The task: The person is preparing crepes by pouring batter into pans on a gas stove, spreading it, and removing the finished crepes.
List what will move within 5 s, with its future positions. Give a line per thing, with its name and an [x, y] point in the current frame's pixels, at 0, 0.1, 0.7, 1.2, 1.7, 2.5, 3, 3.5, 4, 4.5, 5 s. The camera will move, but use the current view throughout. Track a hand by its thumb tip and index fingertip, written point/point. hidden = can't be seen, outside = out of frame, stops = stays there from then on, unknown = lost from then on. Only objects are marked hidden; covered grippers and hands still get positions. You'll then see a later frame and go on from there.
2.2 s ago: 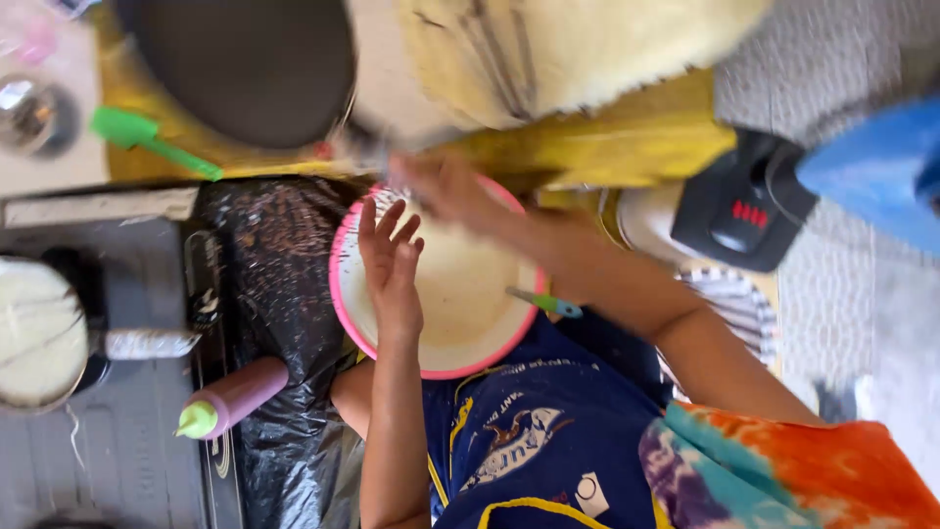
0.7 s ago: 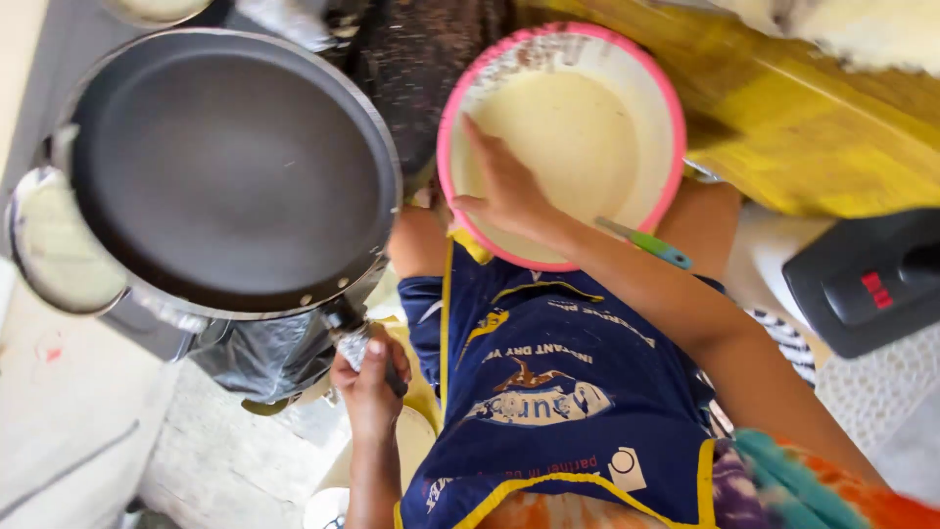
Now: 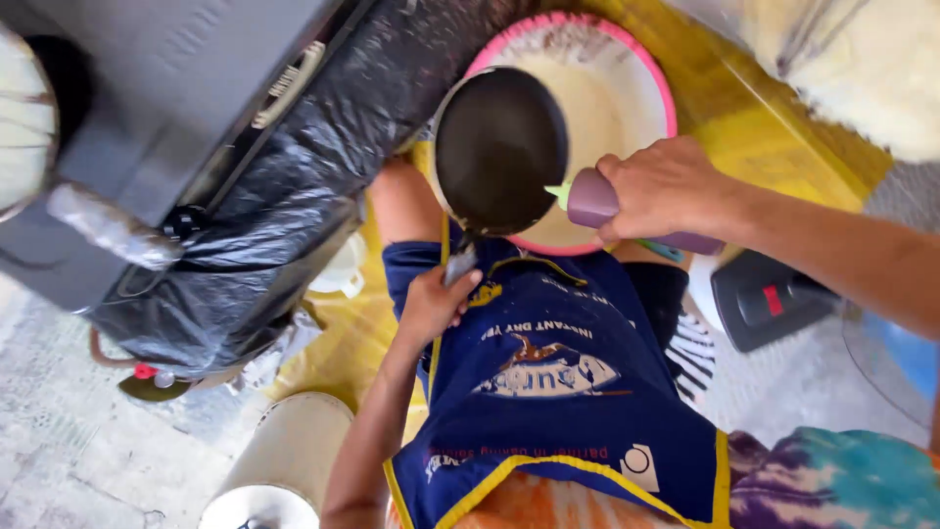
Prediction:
black frying pan with wrapped handle: [499, 150] [560, 160] [588, 146] [78, 191] [487, 129] [546, 105] [524, 91] [597, 92] [607, 118] [574, 130] [540, 96]
purple squeeze bottle with green cap: [632, 209] [640, 208] [693, 180] [336, 55] [334, 69] stops
ladle with green handle: [661, 250] [661, 250] [661, 250] [661, 250] [615, 224] [662, 143] [677, 88] [667, 111] [729, 111] [709, 142] [656, 181]
left hand: [478, 275]/[460, 299] [513, 271]/[493, 291] [538, 254]/[517, 275] [318, 326]/[332, 343] [466, 259]/[444, 282] [499, 195]/[485, 218] [492, 202]/[496, 231] [550, 180]/[542, 212] [550, 220]/[530, 237] [528, 222]/[496, 227] [496, 210]/[455, 227]
right hand: [587, 238]/[609, 177] [617, 227]/[635, 179] [674, 197]/[698, 165] [326, 111]/[345, 24] [628, 220]/[640, 231] [721, 209]/[724, 179] [744, 180]/[743, 138] [722, 195]/[728, 161] [744, 204]/[762, 175] [738, 217]/[748, 197] [683, 244]/[687, 236]

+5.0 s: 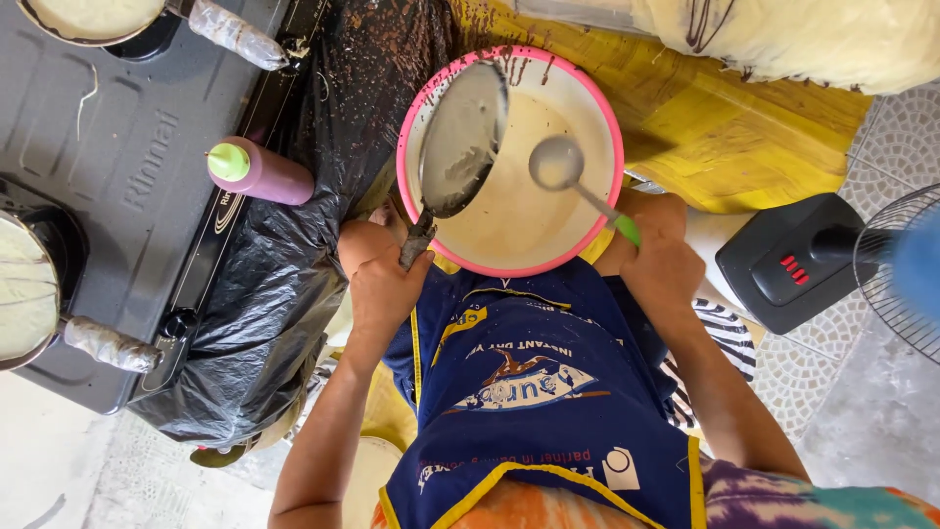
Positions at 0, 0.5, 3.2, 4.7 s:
black frying pan with wrapped handle: [463, 138] [495, 142] [10, 273] [10, 273]
black frying pan with wrapped handle: [22, 291] [22, 291] outside [195, 282]
purple squeeze bottle with green cap: [263, 173] [263, 173] [263, 173] [274, 151]
ladle with green handle: [585, 191] [596, 107] [587, 253] [587, 253]
left hand: [434, 255]/[403, 277] [463, 251]/[456, 274] [292, 356]/[357, 347] [335, 374]/[335, 393]
right hand: [629, 244]/[638, 234] [659, 209]/[661, 173] outside [272, 184]/[284, 131]

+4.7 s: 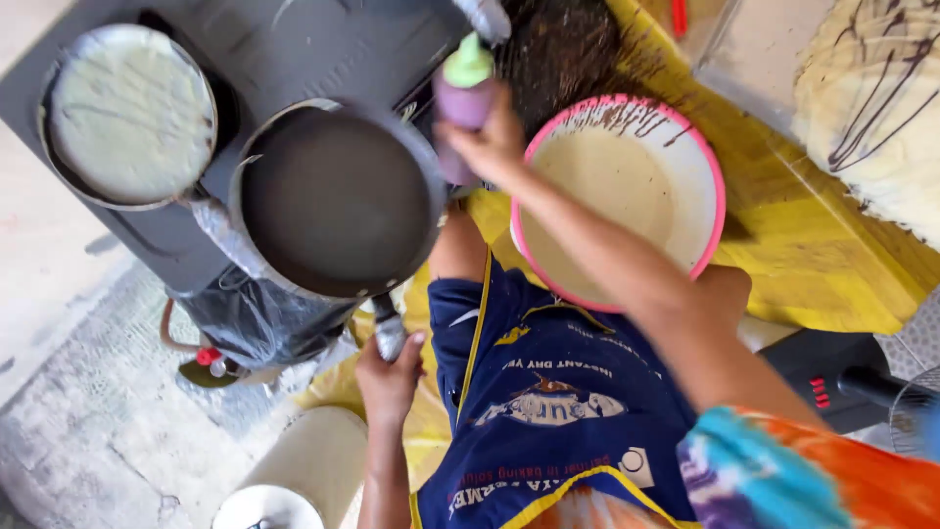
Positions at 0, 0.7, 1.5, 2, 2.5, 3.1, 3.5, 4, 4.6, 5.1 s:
black frying pan with wrapped handle: [338, 198] [642, 211] [196, 205] [585, 192] [624, 191] [595, 154] [608, 141] [664, 211] [711, 209] [664, 185]
purple squeeze bottle with green cap: [464, 110] [705, 242] [416, 127] [429, 126] stops
ladle with green handle: [666, 312] [666, 312] [666, 312] [655, 295] [724, 262] [703, 178] [711, 193] [713, 209] [711, 211] [689, 255]
left hand: [422, 336]/[412, 354] [594, 315]/[573, 320] [371, 336]/[362, 345] [536, 297]/[503, 304] [556, 260]/[519, 258] [540, 233]/[529, 255] [578, 265]/[569, 276] [607, 259]/[585, 276] [616, 303]/[603, 306] [578, 241]/[551, 237]
right hand: [446, 138]/[476, 96] [696, 256]/[717, 215] [405, 161]/[428, 96] [678, 303]/[684, 311] [786, 313]/[791, 297] [775, 264]/[780, 230] [803, 289]/[801, 251] [762, 291]/[781, 263] [760, 300]/[783, 272] [733, 312]/[734, 298]

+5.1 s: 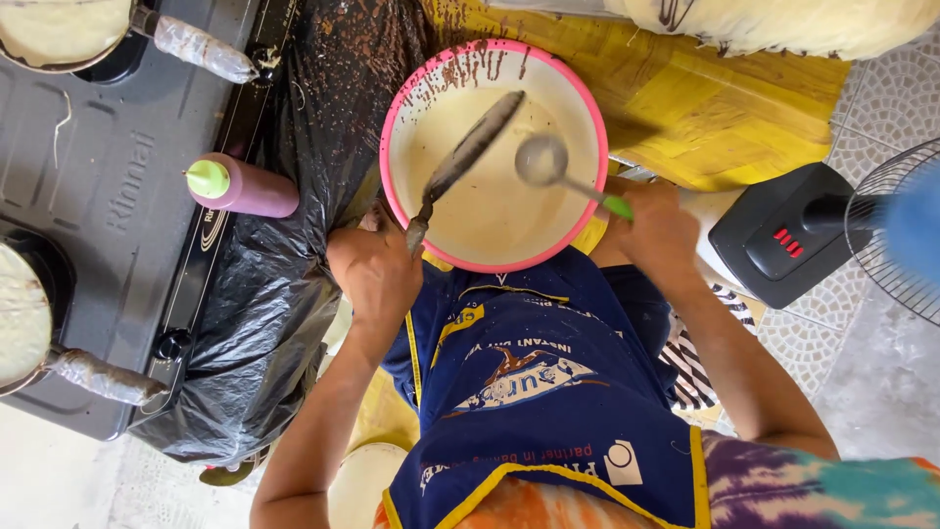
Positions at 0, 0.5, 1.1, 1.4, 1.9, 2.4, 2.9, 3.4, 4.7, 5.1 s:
black frying pan with wrapped handle: [474, 144] [475, 174] [426, 167] outside outside [64, 75] stops
black frying pan with wrapped handle: [62, 23] [62, 23] outside outside outside outside outside [59, 135] [409, 199] [238, 199]
purple squeeze bottle with green cap: [245, 187] [245, 187] [245, 187] [245, 187] [245, 187] [245, 187] [245, 187] hidden [566, 165] [446, 92]
ladle with green handle: [573, 181] [555, 223] [584, 231] stops
left hand: [421, 235]/[398, 243] [412, 269]/[414, 271] [446, 260]/[435, 277] [325, 140]/[341, 160] [172, 54]/[197, 67] [407, 184]/[478, 195] [460, 180]/[486, 189] [388, 260]/[363, 244] [478, 288]/[469, 302] [380, 318]/[377, 332]
right hand: [623, 222]/[624, 205] [590, 242]/[589, 226] [193, 27]/[212, 43] outside [639, 13]/[588, 22] outside outside [352, 220]/[365, 256] [559, 205]/[573, 175] [413, 126]/[438, 61]

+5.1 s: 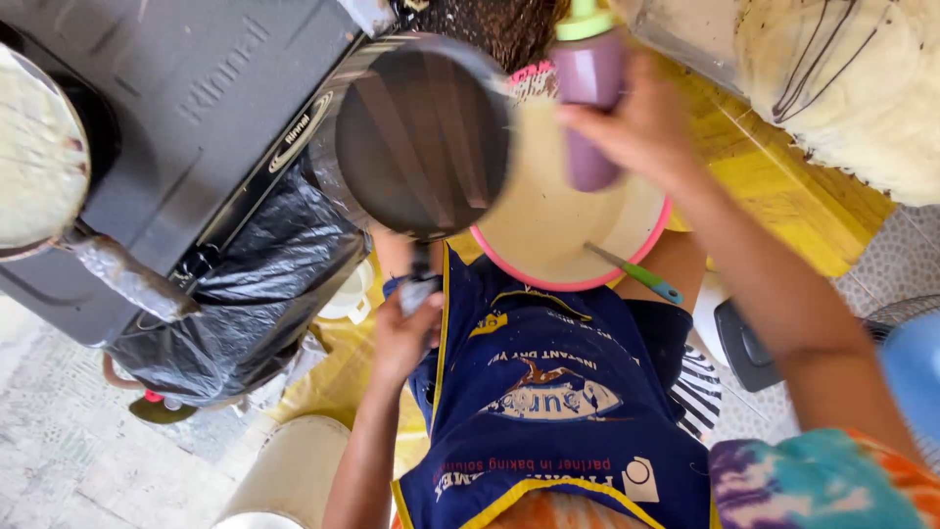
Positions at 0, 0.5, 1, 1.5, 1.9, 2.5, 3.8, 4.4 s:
black frying pan with wrapped handle: [419, 137] [257, 170] [537, 168] [552, 163] [522, 125] [567, 91] [655, 155] [576, 142]
purple squeeze bottle with green cap: [589, 100] [377, 91] stops
ladle with green handle: [632, 272] [631, 250] [630, 228] [647, 211] [644, 140] [649, 171] [707, 146] [665, 220]
left hand: [439, 297]/[429, 310] [381, 345]/[377, 354] [493, 268]/[464, 285] [498, 238]/[478, 258] [482, 217]/[477, 242] [543, 236]/[536, 251] [583, 295]/[571, 297] [508, 243]/[477, 246]
right hand: [554, 122]/[597, 68] [447, 170]/[471, 116] [674, 255]/[674, 257] [724, 273]/[726, 244] [726, 229]/[724, 193] [754, 265]/[742, 230] [795, 259]/[796, 222] [709, 271]/[710, 255]

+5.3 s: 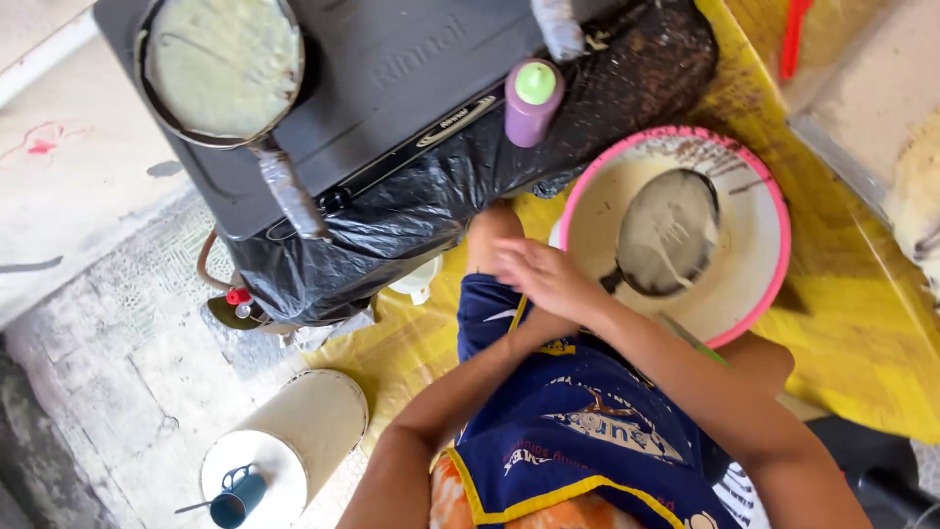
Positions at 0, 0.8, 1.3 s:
black frying pan with wrapped handle: [220, 62] outside [881, 147]
black frying pan with wrapped handle: [668, 232] [236, 45] [224, 59]
left hand: [575, 284]/[562, 290] [319, 174]/[342, 186] [244, 177]/[281, 175]
right hand: [501, 261]/[492, 244] [622, 214]/[566, 169] [860, 314]/[828, 274]

